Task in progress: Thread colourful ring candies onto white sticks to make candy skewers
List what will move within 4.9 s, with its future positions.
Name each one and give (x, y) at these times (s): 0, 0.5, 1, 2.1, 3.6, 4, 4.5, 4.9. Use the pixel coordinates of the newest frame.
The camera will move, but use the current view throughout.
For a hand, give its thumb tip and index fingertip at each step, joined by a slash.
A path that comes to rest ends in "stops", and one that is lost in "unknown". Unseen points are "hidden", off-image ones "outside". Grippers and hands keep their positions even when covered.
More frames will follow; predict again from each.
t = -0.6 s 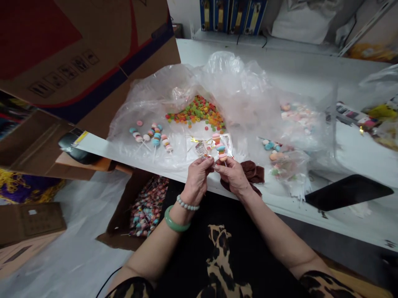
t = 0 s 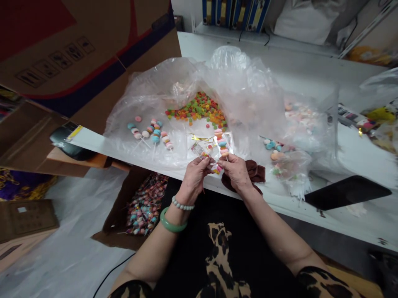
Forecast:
pink-topped candy skewer: (222, 144) (216, 159) (217, 145) (205, 164) (203, 170) (203, 169) stops
printed clear candy wrapper: (206, 156) (184, 156) (202, 154) (178, 154) (183, 155) (186, 157) (185, 154) (187, 151)
left hand: (212, 157)/(211, 161) (187, 149)/(187, 155) (206, 155)/(205, 161) (179, 152)/(182, 154) (189, 155)/(188, 157) (187, 153)/(190, 157) (187, 153)/(190, 156) (198, 157)/(199, 159)
right hand: (217, 161)/(220, 163) (223, 173)/(224, 179) (212, 163)/(215, 162) (218, 176)/(213, 177) (216, 181)/(216, 188) (211, 180)/(211, 184) stops

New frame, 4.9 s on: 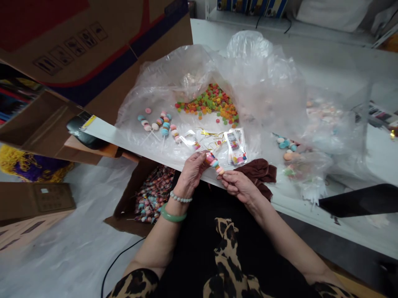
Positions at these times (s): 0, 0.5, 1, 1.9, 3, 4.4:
printed clear candy wrapper: (197, 146) (196, 150) (197, 150) (201, 152) (205, 154) (201, 156)
left hand: (208, 153)/(208, 155) (206, 154)/(206, 154) (205, 154)/(207, 155) (208, 154)/(208, 158) (211, 155)/(213, 162) (207, 155)/(205, 156)
right hand: (221, 176)/(218, 179) (227, 175)/(221, 177) (223, 176)/(223, 183) (219, 177)/(217, 183) (224, 171)/(221, 176) (222, 167)/(224, 173)

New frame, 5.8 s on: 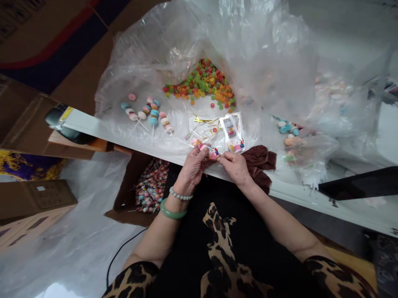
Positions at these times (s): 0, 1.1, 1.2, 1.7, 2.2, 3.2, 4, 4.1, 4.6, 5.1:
pink-topped candy skewer: (205, 149) (206, 140) (207, 140) (211, 141) (199, 141) (197, 138) (191, 140) (199, 140) (188, 138) (185, 144)
printed clear candy wrapper: (201, 147) (205, 138) (206, 138) (210, 139) (198, 140) (197, 136) (191, 139) (198, 139) (187, 137) (184, 142)
left hand: (210, 148)/(208, 147) (212, 151)/(209, 151) (210, 151)/(210, 154) (220, 158)/(217, 165) (214, 152)/(211, 157) (213, 151)/(209, 152) (211, 149)/(214, 144) (213, 149)/(221, 146) (204, 142)/(208, 147) (202, 154)/(201, 153)
right hand: (217, 158)/(220, 166) (217, 159)/(220, 163) (218, 159)/(220, 163) (220, 155)/(220, 160) (216, 162)/(212, 165) (213, 161)/(211, 164) (212, 155)/(211, 157) (212, 156)/(213, 159) (207, 162)/(205, 158) (203, 149)/(207, 153)

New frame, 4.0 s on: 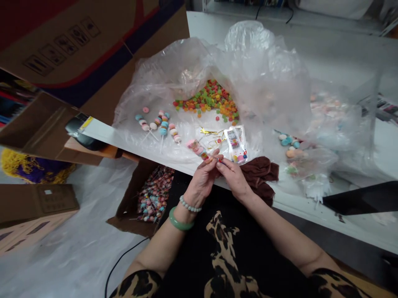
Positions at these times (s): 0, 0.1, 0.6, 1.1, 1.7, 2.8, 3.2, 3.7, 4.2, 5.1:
pink-topped candy skewer: (198, 150) (205, 150) (195, 148) (193, 153) (175, 145) (205, 147) (210, 147) (211, 222) (210, 146) hidden
printed clear candy wrapper: (198, 149) (205, 149) (194, 147) (192, 152) (175, 144) (205, 145) (210, 146) (211, 224) (211, 145) hidden
gold twist tie: hidden hidden hidden hidden (199, 139) (206, 159) (205, 163) (200, 200) (194, 154) hidden
left hand: (216, 159)/(219, 154) (218, 159)/(225, 156) (210, 152)/(213, 157) (208, 162)/(207, 162) (177, 157)/(177, 165) (205, 158)/(203, 166) (206, 160)/(203, 168) (200, 196)/(191, 197) (187, 158)/(196, 162) (161, 173)/(160, 173)
right hand: (217, 165)/(216, 166) (217, 165)/(217, 168) (212, 170)/(210, 167) (209, 159)/(213, 162) (202, 137)/(198, 139) (208, 160)/(206, 165) (207, 165)/(208, 158) (202, 197)/(203, 199) (188, 164)/(193, 164) (183, 151)/(187, 150)

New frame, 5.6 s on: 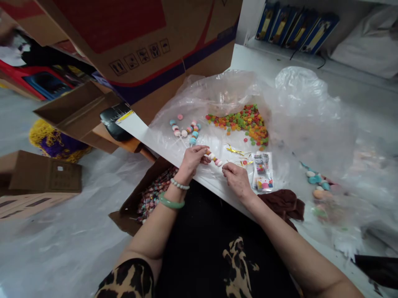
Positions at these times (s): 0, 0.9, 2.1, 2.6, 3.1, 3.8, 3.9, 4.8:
pink and white candy skewer: (215, 160) (236, 158) (228, 178) (233, 178) (285, 195) (275, 170) (269, 166) (289, 172)
printed clear candy wrapper: (263, 171) (263, 171) (263, 171) (263, 171) (263, 171) (263, 171) (263, 171) (249, 165)
brown cloth: (284, 205) (284, 205) (284, 205) (284, 205) (285, 208) (284, 207) (285, 206) (301, 210)
left hand: (210, 147)/(210, 148) (199, 118)/(199, 119) (224, 170)/(223, 167) (239, 165)/(235, 163) (275, 214)/(278, 212) (269, 212)/(268, 217) (268, 211)/(266, 214) (261, 177)/(256, 177)
right hand: (225, 170)/(223, 174) (243, 173)/(242, 177) (237, 186)/(232, 188) (234, 192)/(232, 194) (286, 207)/(286, 208) (273, 184)/(273, 185) (264, 179)/(268, 176) (272, 185)/(272, 184)

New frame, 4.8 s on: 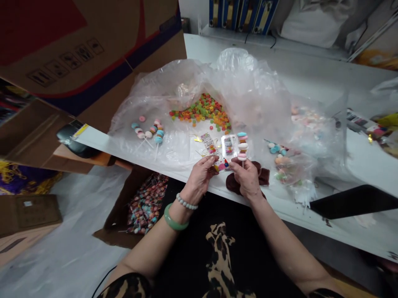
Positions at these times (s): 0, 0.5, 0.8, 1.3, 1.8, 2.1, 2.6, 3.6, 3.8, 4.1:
pink and white candy skewer: (243, 147) (226, 154) (224, 154) (225, 152) (222, 153) (225, 152) (220, 154) (223, 150) (225, 154) (212, 163)
printed clear candy wrapper: (212, 150) (209, 160) (207, 162) (208, 164) (205, 159) (208, 162) (204, 166) (208, 158) (196, 156) (189, 154)
left hand: (218, 157)/(217, 159) (213, 160)/(212, 162) (211, 159)/(209, 162) (208, 159)/(204, 163) (211, 162)/(206, 164) (213, 161)/(209, 165) (202, 154)/(202, 159) (207, 159)/(206, 161) (196, 153)/(196, 157) (186, 150)/(189, 154)
right hand: (229, 162)/(232, 162) (221, 168)/(225, 172) (214, 168)/(217, 168) (215, 171)/(220, 169) (217, 169)/(222, 172) (215, 168)/(221, 169) (216, 167)/(222, 174) (220, 159)/(222, 169) (225, 166)/(226, 174) (220, 177)/(224, 187)

